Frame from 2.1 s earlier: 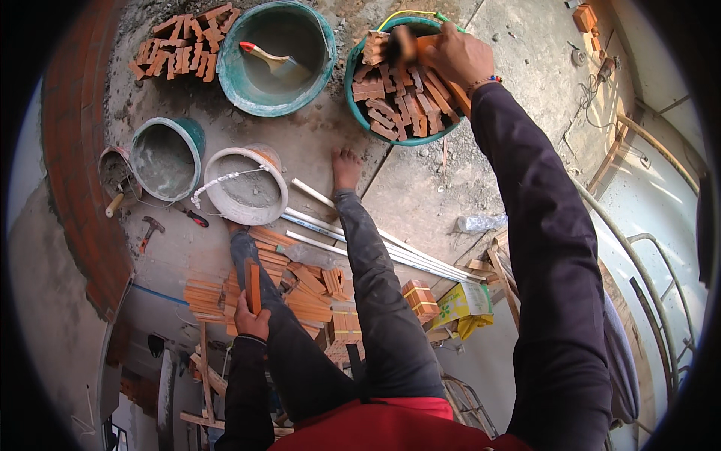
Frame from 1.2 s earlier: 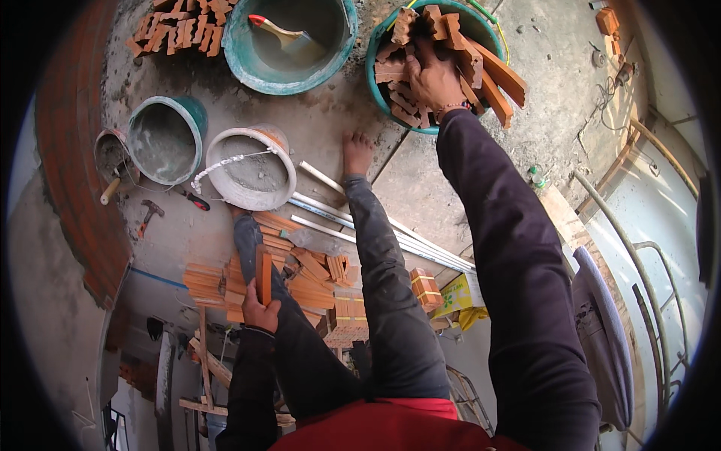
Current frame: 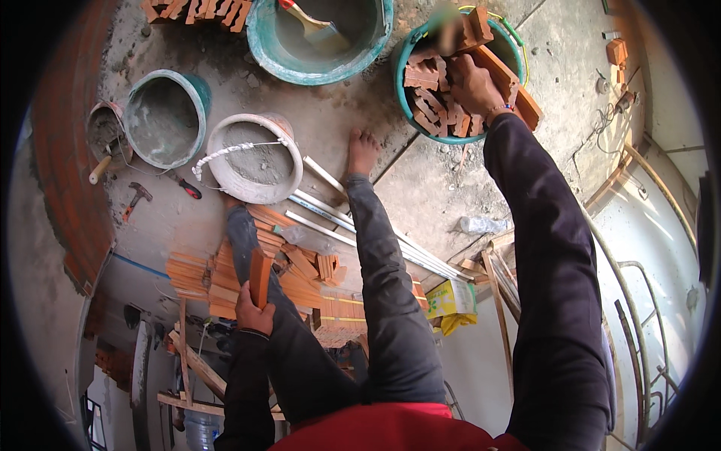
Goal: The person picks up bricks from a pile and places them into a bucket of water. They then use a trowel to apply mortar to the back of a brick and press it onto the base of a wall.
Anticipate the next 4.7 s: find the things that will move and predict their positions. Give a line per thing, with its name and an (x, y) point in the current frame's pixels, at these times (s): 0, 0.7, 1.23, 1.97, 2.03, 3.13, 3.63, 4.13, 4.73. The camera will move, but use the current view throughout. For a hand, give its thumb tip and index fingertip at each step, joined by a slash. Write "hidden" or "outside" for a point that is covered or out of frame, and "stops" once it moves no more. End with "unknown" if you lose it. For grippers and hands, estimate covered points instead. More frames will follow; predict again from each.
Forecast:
long grooved orange brick: (260, 277) (257, 276) (257, 273) (254, 272) (253, 272) (250, 273) (250, 268) stops
long grooved orange brick: (511, 86) (510, 90) (508, 76) (498, 61) hidden hidden (504, 87) (504, 87) (509, 77)
right hand: (453, 84)/(456, 61) (510, 122)/(520, 95) (521, 91)/(513, 70) (474, 42)/(480, 28) (467, 27)/(466, 11) (497, 75)/(510, 80) (535, 78)/(536, 76) (510, 99)/(541, 91) (517, 100)/(536, 89)

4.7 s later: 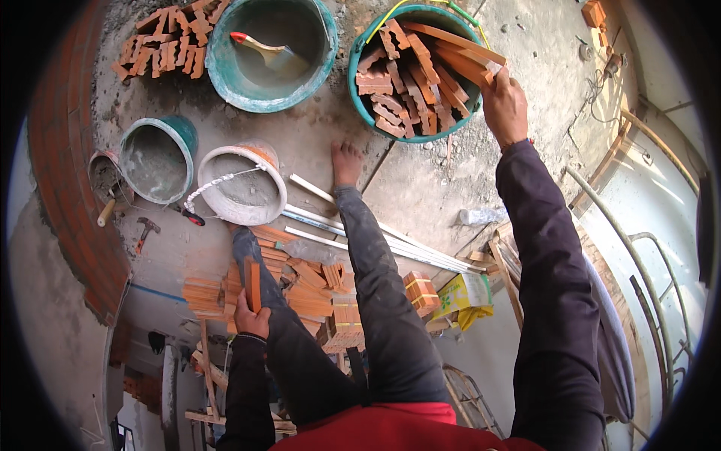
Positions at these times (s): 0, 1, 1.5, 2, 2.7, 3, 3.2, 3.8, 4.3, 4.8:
long grooved orange brick: (252, 285) (253, 289) (258, 287) (238, 265) (330, 194) (348, 182) (349, 179) (352, 180) (355, 169) (367, 179)
long grooved orange brick: (465, 63) (471, 72) (458, 61) (455, 67) (457, 59) (445, 61) (445, 61) hidden hidden (445, 59)
left hand: (264, 307)/(245, 287) (265, 311)/(245, 293) (267, 311)/(249, 291) (258, 294)/(233, 268) (355, 227)/(338, 198) (359, 208)/(342, 187) (360, 204)/(343, 182) (364, 189)/(348, 176) (368, 175)/(355, 170) (380, 172)/(371, 173)
right hand: (481, 85)/(500, 68) (473, 88)/(500, 73) (460, 75)/(476, 69) (457, 121)/(464, 101) (451, 100)/(458, 90) (443, 105)/(457, 92) (439, 103)/(455, 85) (378, 49)/(401, 27) (401, 71)/(408, 50) (441, 114)/(460, 89)

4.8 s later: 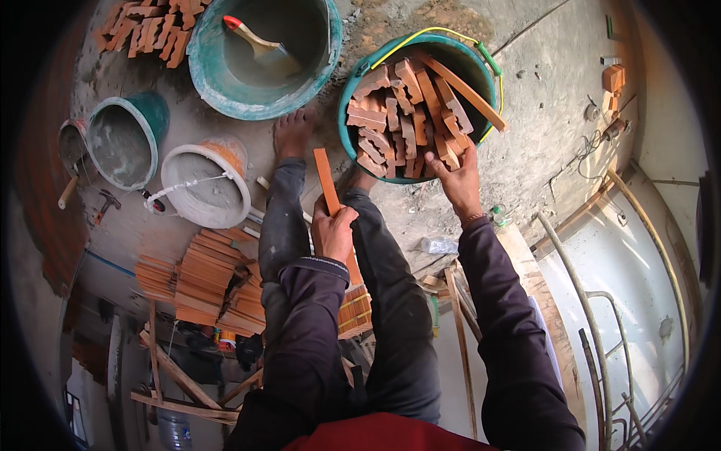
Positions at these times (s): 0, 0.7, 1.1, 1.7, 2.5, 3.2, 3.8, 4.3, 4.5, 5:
long grooved orange brick: (464, 91) (464, 91) (464, 91) (464, 91) (466, 93) (456, 80) (447, 77) (459, 101) stops
right hand: (429, 157)/(456, 134) (414, 169)/(460, 157) (393, 172)/(445, 167) (404, 178)/(436, 174) (435, 115)/(455, 90) (462, 86)/(476, 81) (442, 83)/(467, 71) (393, 102)/(418, 70) (378, 99)/(395, 67) (378, 103)/(393, 77)

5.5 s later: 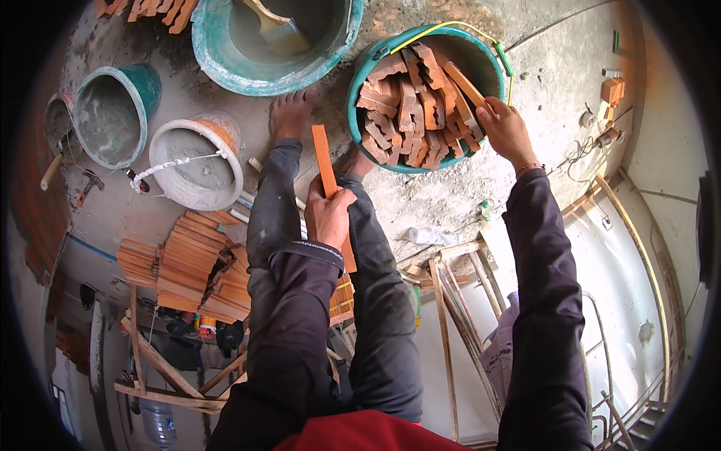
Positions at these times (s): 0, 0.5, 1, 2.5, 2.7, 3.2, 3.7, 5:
long grooved orange brick: (467, 88) hidden hidden (490, 83) (490, 83) (490, 83) (490, 83) (477, 105)
right hand: (480, 106)/(488, 96) (447, 48)/(451, 53) (466, 92)/(468, 77) (427, 110)/(454, 82) (430, 114)/(443, 81) (431, 123)/(440, 87) (437, 125)/(450, 95) (483, 139)/(483, 131)

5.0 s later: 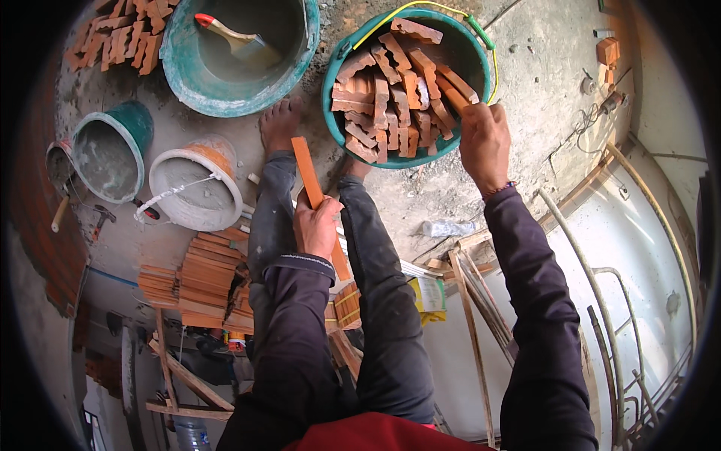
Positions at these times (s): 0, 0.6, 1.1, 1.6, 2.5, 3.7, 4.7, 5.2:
long grooved orange brick: (319, 205) (311, 204) (314, 202) (309, 214) (186, 316) hidden (88, 332) (57, 276)
wooden-handled trowel: (65, 201) (65, 201) (65, 201) (65, 201) (65, 201) (65, 201) (50, 191) (107, 151)
long grooved orange brick: (457, 86) (467, 68) (453, 82) (446, 76) hidden hidden hidden hidden
left hand: (334, 201)/(324, 186) (330, 201)/(320, 185) (331, 199)/(321, 184) (323, 203)/(314, 191) (205, 303)/(193, 277) (340, 302)/(337, 303) (110, 327)/(105, 304) (84, 255)/(87, 246)
right hand: (470, 121)/(469, 113) (500, 93)/(501, 91) (470, 101)/(468, 99) (442, 85)/(455, 76) (436, 66)/(440, 52) (237, 234)/(234, 209) (60, 213)/(59, 197) (115, 173)/(120, 160)

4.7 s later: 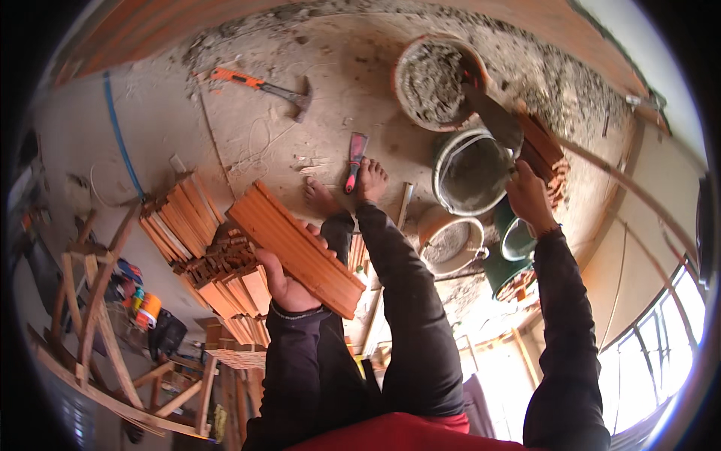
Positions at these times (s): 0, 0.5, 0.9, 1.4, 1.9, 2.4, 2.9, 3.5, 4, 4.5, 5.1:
long grooved orange brick: (296, 248) (406, 130) (454, 153) (450, 152) (419, 112) (332, 85) (410, 171) stops
wooden-handled trowel: (498, 124) (492, 185) (480, 167) (477, 177) (472, 176) (477, 170) (475, 174) (468, 189) (449, 187) stops
cement-coated teal bucket: (472, 171) (472, 171) (472, 171) (472, 171) (472, 171) (472, 171) (472, 171) (455, 180) stops
left hand: (252, 256)/(299, 221) (402, 167)/(379, 148) (443, 170)/(430, 144) (441, 164)/(441, 154) (395, 101)/(393, 98) (323, 46)/(300, 67) (402, 136)/(390, 140) (471, 184)/(461, 173) (470, 184)/(470, 174) (468, 185)/(463, 173) (472, 183)/(476, 172)
right hand: (507, 178)/(512, 172) (497, 216)/(499, 214) (477, 190)/(479, 192) (473, 209)/(474, 205) (467, 206)/(469, 205) (472, 202)/(473, 199) (476, 198)/(476, 198) (453, 207)/(450, 209) (420, 208)/(418, 208) (428, 199)/(424, 200) (429, 203)/(426, 202)

